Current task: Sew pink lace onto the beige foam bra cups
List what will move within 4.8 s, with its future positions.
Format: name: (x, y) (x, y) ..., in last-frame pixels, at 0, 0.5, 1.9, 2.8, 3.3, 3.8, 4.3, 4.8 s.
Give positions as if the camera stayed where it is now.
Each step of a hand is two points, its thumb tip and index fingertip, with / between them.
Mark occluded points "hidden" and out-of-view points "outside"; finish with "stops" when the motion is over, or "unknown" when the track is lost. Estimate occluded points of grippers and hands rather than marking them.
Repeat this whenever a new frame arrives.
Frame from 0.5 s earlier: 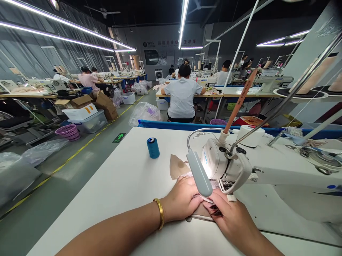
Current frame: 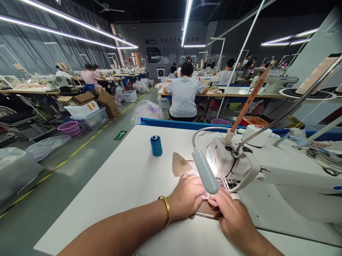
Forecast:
pink lace piece with mesh lining: (203, 195) (205, 196) (200, 183) (221, 190) (214, 240) (198, 221) (194, 209) (193, 211)
red-handled thread snips: (217, 213) (222, 223) (218, 208) (242, 219) (240, 218) (237, 218) stops
left hand: (205, 195)/(204, 198) (202, 209)/(201, 209) (199, 192)/(197, 195) (213, 241)/(211, 249) (220, 249)/(224, 227) (218, 226)/(227, 204) (208, 205)/(211, 192) (210, 205)/(214, 192)
right hand: (225, 206)/(213, 207) (227, 216)/(209, 208) (226, 209)/(206, 188) (246, 215)/(226, 207) (240, 251)/(228, 230) (215, 206)/(208, 195) (216, 200)/(209, 194) (218, 201)/(211, 196)

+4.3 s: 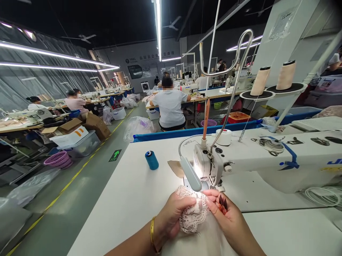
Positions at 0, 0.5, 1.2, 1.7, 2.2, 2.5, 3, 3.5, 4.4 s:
red-handled thread snips: (223, 204) (224, 205) (220, 215) (219, 214) (212, 210) (208, 208) (209, 209) (208, 208) (264, 204)
left hand: (201, 203)/(204, 191) (202, 202)/(206, 191) (202, 204)/(203, 196) (201, 204)/(202, 197) (200, 204)/(200, 197) (202, 204)/(204, 194) (204, 206)/(206, 196) (203, 206)/(204, 200) (194, 197)/(197, 199)
right hand: (209, 197)/(204, 193) (210, 198)/(206, 195) (209, 207)/(204, 208) (217, 223)/(205, 197) (210, 212)/(206, 204) (210, 210)/(205, 204) (209, 209)/(203, 205) (210, 208)/(204, 206) (214, 207)/(211, 192)

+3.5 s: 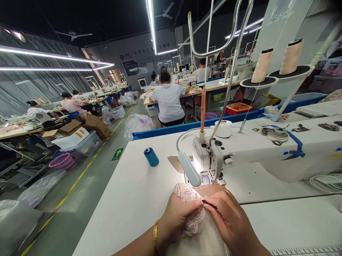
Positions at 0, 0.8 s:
red-handled thread snips: (208, 203) (267, 196)
left hand: (204, 201)/(205, 194) (194, 192)/(197, 193)
right hand: (211, 203)/(205, 200) (215, 201)/(212, 185)

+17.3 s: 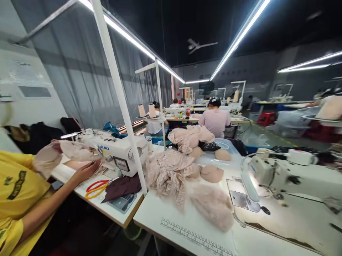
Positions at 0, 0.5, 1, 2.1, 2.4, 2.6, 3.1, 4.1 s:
sheer pale pink fabric piece: (212, 205) (212, 205) (212, 198) (232, 212) (246, 220) (248, 227) (233, 231) (235, 232)

